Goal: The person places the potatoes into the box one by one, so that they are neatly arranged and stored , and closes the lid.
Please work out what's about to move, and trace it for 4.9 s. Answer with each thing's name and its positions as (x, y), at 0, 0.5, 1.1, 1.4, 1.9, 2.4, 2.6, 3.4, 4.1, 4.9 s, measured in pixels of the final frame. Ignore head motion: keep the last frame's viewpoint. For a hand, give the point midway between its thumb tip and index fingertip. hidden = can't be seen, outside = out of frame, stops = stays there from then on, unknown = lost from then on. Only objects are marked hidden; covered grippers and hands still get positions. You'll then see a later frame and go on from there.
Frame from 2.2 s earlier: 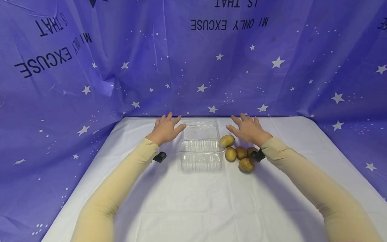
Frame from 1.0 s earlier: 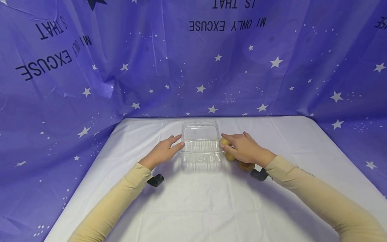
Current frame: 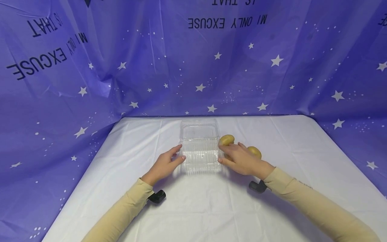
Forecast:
right hand: (218, 153) (218, 157) (219, 157) (219, 156) (235, 147) (253, 144) (256, 146) (254, 152) stops

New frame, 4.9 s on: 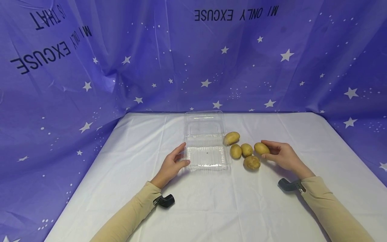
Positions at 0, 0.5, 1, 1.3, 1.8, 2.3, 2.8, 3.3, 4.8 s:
oval yellow potato: (262, 149) (263, 148) (262, 145) (255, 139) (231, 139) (210, 143) (200, 150) (195, 153) (195, 159)
right hand: (262, 149) (263, 149) (262, 145) (255, 139) (231, 138) (210, 144) (198, 150) (193, 154) (195, 157)

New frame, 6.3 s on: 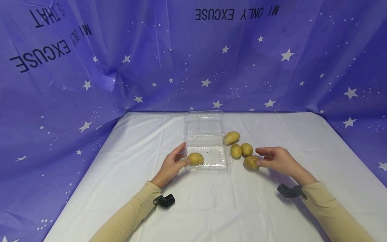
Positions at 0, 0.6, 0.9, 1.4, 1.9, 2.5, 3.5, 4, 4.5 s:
round brownish potato: (252, 163) (251, 162) (251, 163) (252, 163) (258, 157) (241, 141) (207, 142) (203, 146) (203, 149)
right hand: (257, 157) (253, 161) (253, 162) (253, 163) (258, 157) (241, 141) (206, 142) (203, 146) (202, 148)

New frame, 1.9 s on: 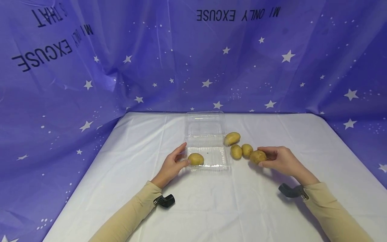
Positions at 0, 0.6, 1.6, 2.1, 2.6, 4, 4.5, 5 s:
round brownish potato: (258, 157) (242, 142) (207, 142) (204, 146) (204, 149) (205, 152) stops
right hand: (258, 158) (242, 142) (206, 142) (203, 146) (203, 149) (213, 141) (229, 137) (245, 138)

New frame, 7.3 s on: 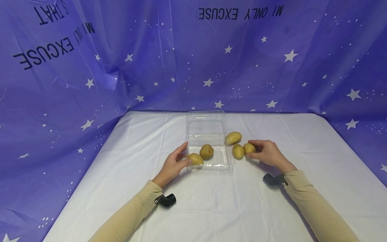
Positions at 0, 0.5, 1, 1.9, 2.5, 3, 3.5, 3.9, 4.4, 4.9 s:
small yellow potato: (249, 149) (250, 146) (248, 141) (223, 143) (213, 150) (211, 152) (210, 154) (209, 154) (208, 158) (209, 159)
right hand: (247, 149) (249, 147) (247, 142) (222, 144) (213, 151) (209, 153) (209, 155) (208, 155) (208, 154) (208, 152)

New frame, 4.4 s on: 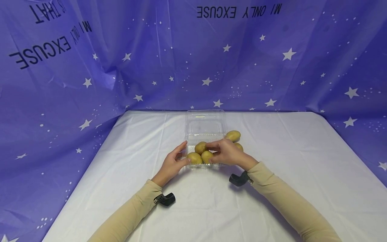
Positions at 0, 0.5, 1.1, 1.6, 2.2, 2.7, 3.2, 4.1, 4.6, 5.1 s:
right hand: (207, 153) (207, 151) (229, 140) (242, 141) (243, 143) (241, 145) (238, 149) (236, 150) (237, 150) (238, 147)

